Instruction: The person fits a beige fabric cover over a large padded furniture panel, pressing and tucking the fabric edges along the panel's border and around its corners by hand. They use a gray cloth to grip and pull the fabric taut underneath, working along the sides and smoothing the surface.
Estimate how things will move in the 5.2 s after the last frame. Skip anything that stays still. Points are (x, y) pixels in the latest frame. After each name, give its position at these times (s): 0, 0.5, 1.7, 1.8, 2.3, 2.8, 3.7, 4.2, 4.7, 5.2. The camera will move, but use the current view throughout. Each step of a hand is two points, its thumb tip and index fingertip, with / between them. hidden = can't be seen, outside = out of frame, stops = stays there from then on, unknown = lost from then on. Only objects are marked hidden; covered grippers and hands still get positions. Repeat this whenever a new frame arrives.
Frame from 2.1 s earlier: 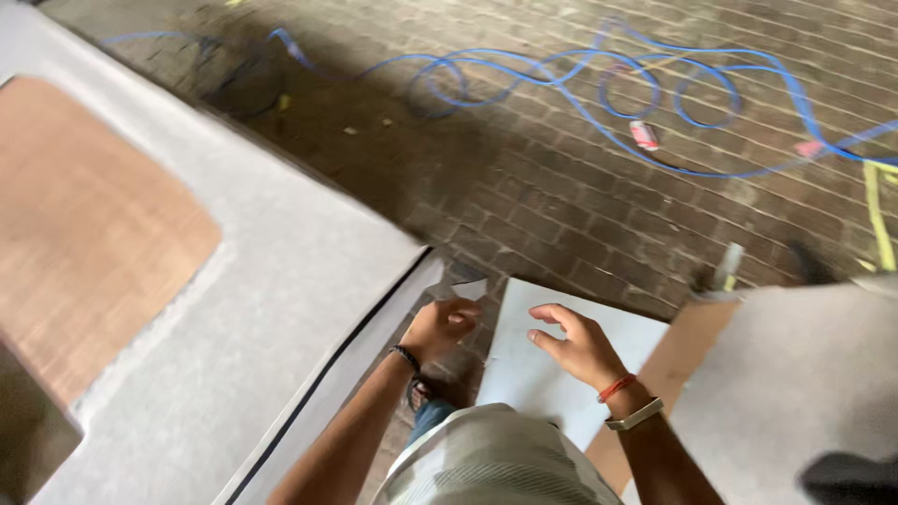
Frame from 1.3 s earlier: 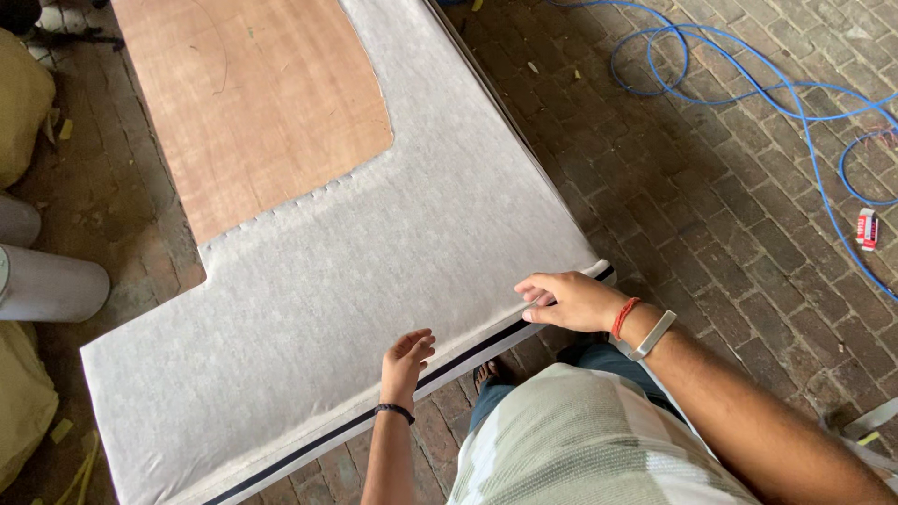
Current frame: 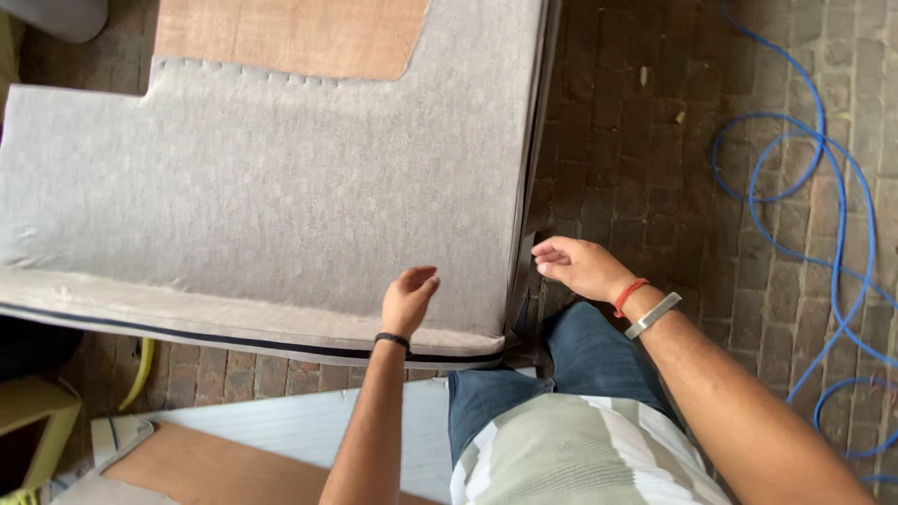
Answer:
beige fabric cover with black stripe: (302, 196) (302, 196) (345, 188) (345, 191) (349, 183) (354, 189) (349, 205) (328, 221) (346, 207) (375, 192)
left hand: (436, 277)/(434, 267) (506, 226)/(476, 223) (474, 165)/(458, 143) (474, 167)/(458, 144) (481, 165)/(470, 142) (497, 175)/(487, 150) (500, 185)/(496, 156) (460, 176)/(439, 155) (463, 174)/(446, 150) (467, 230)/(457, 204)
right hand: (542, 267)/(536, 256) (558, 191)/(551, 188) (523, 142)/(509, 126) (524, 136)/(497, 125) (498, 140)/(487, 134) (508, 149)/(497, 145) (506, 147)/(485, 157) (488, 136)/(476, 136) (513, 172)/(501, 166) (509, 219)/(489, 197)

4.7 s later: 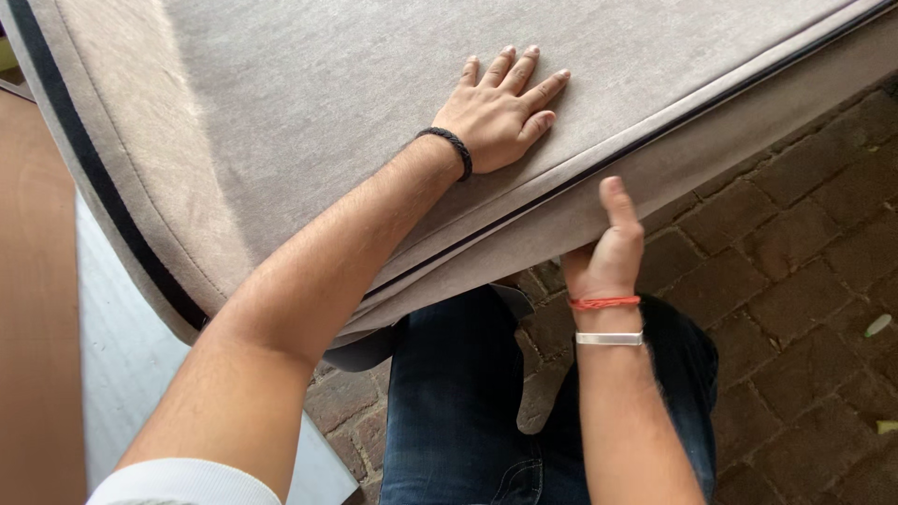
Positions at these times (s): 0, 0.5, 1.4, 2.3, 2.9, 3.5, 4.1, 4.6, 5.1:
beige fabric cover with black stripe: (407, 105) (425, 132) (410, 150) (390, 141) (397, 126) (390, 116) (433, 101) (422, 89) (437, 86)
left hand: (552, 119)/(564, 73) (474, 187)/(501, 145) (491, 181)/(517, 142) (496, 250)/(538, 190) (495, 242)/(531, 182) (497, 256)/(543, 209) (491, 259)/(540, 212) (620, 193)/(643, 128) (634, 188)/(657, 122)
right hand: (624, 181)/(612, 181) (545, 206)/(551, 185) (424, 261)/(421, 236) (491, 263)/(503, 222) (530, 159)/(524, 166) (558, 189)/(554, 180) (675, 160)/(638, 194) (655, 164)/(629, 159) (685, 108)/(680, 122)

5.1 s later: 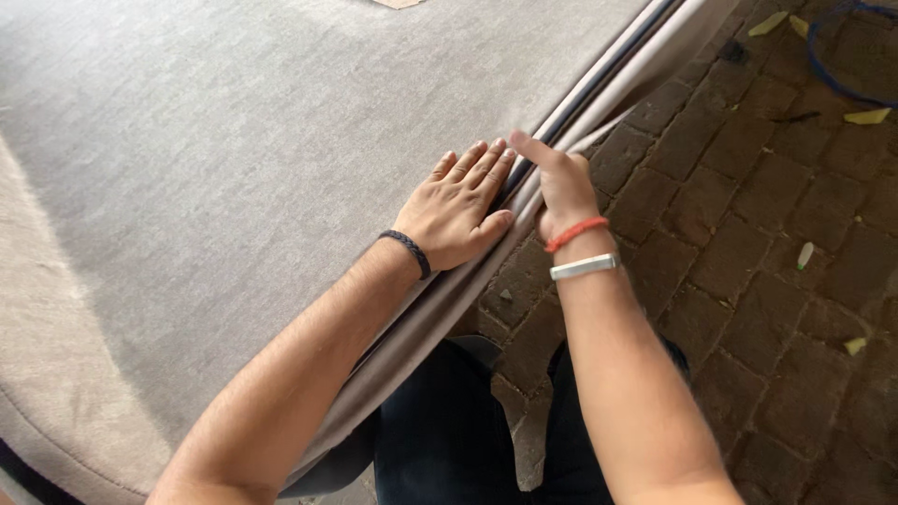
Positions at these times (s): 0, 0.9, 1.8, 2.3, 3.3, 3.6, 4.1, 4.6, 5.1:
beige fabric cover with black stripe: (302, 182) (310, 176) (297, 191) (300, 191) (284, 244) (293, 249) (307, 227) (299, 231) (311, 239)
left hand: (508, 212)/(507, 150) (507, 213)/(539, 173) (488, 224)/(497, 126) (407, 256)/(414, 186) (393, 317)/(377, 296) (391, 304)/(387, 300) (387, 294)/(383, 289) (393, 277)/(381, 268) (306, 361)/(292, 341)
right hand: (522, 132)/(531, 142) (552, 171)/(524, 171) (536, 167)/(496, 145) (530, 157)/(493, 162) (473, 161)/(457, 154) (469, 163)/(460, 153) (434, 294)/(416, 285) (371, 313)/(347, 314) (339, 295)/(321, 301)

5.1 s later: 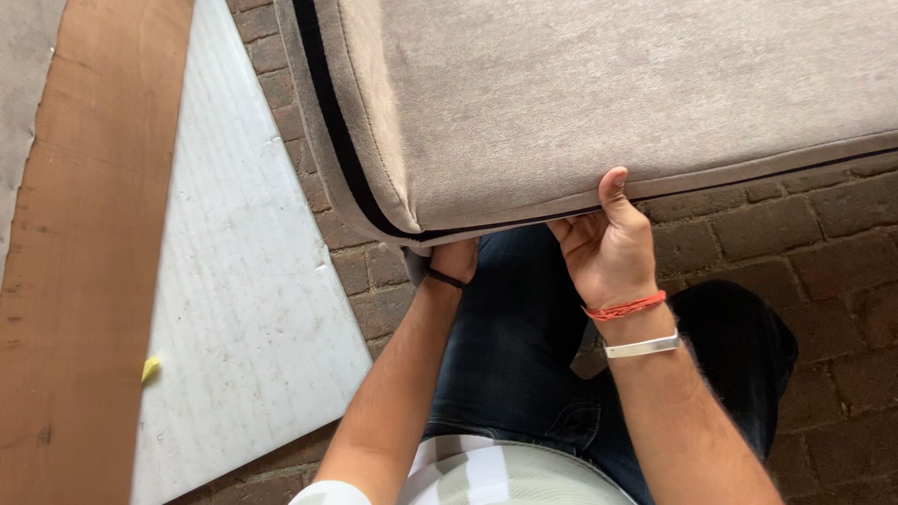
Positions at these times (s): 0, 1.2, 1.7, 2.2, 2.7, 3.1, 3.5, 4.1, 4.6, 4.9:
beige fabric cover with black stripe: (589, 91) (542, 104) (560, 95) (551, 97) (541, 93) (537, 82) (541, 74) (540, 87) (536, 96) (525, 102)
left hand: (475, 199)/(468, 174) (442, 230)/(431, 219) (434, 234)/(415, 210) (429, 241)/(433, 239) (402, 223)/(301, 174) (404, 186)/(311, 148) (408, 188)/(312, 156) (428, 228)/(334, 167) (404, 225)/(326, 150) (389, 205)/(309, 133)
right hand: (623, 169)/(574, 161) (519, 197)/(487, 199) (483, 212)/(486, 190) (436, 233)/(456, 150) (434, 232)/(432, 162) (442, 216)/(412, 197) (408, 113)/(396, 60) (418, 215)/(399, 111) (416, 231)/(407, 162) (385, 223)/(413, 197)

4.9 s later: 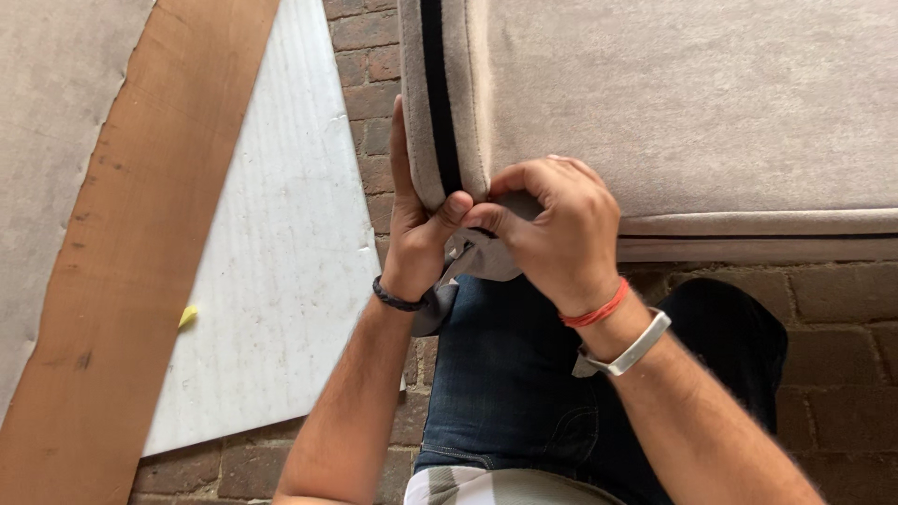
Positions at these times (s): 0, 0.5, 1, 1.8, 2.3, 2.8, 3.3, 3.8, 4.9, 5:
beige fabric cover with black stripe: (645, 112) (646, 112) (637, 122) (630, 120) (640, 98) (694, 37) (740, 22) (747, 9) (813, 2) (803, 22)
left hand: (469, 201)/(398, 112) (476, 198)/(391, 102) (498, 180)/(407, 82) (501, 218)/(424, 153) (511, 198)/(401, 111) (488, 205)/(398, 122) (475, 179)/(404, 108) (472, 185)/(432, 121) (677, 206)/(629, 112) (677, 221)/(629, 121)
right hand: (460, 219)/(495, 197) (487, 220)/(498, 204) (473, 225)/(502, 221) (514, 225)/(501, 194) (505, 249)/(498, 227) (499, 172)/(504, 108) (502, 179)/(508, 106) (508, 108)/(522, 46) (617, 184)/(649, 110) (709, 175)/(760, 102)

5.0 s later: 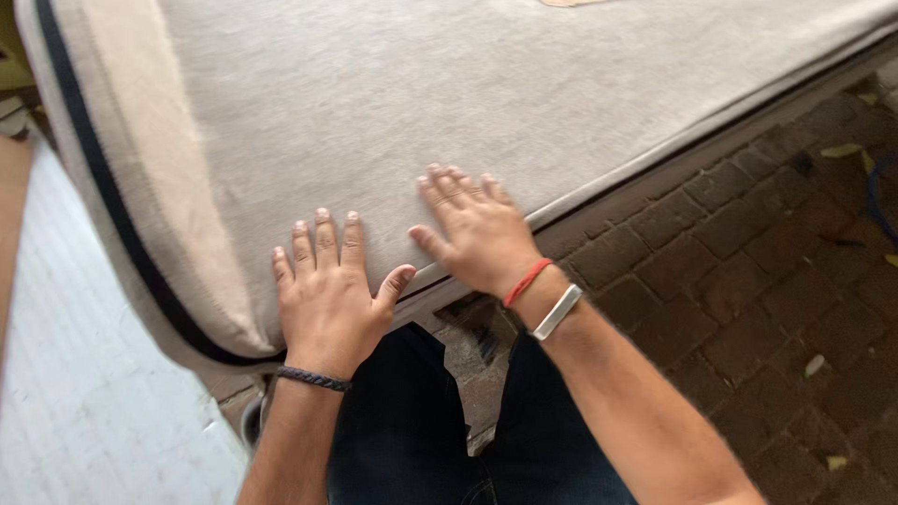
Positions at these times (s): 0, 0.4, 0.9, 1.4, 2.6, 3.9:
beige fabric cover with black stripe: (407, 133) (411, 140) (431, 134) (438, 141) (416, 127) (437, 129)
left hand: (411, 269)/(350, 217) (499, 254)/(473, 191) (501, 227)/(485, 174) (508, 222)/(494, 171) (592, 186)/(587, 140) (662, 156)/(673, 135)
right hand: (411, 232)/(422, 178) (480, 229)/(490, 180) (494, 201)/(508, 158) (508, 199)/(524, 153) (656, 195)/(641, 189) (697, 143)/(699, 161)

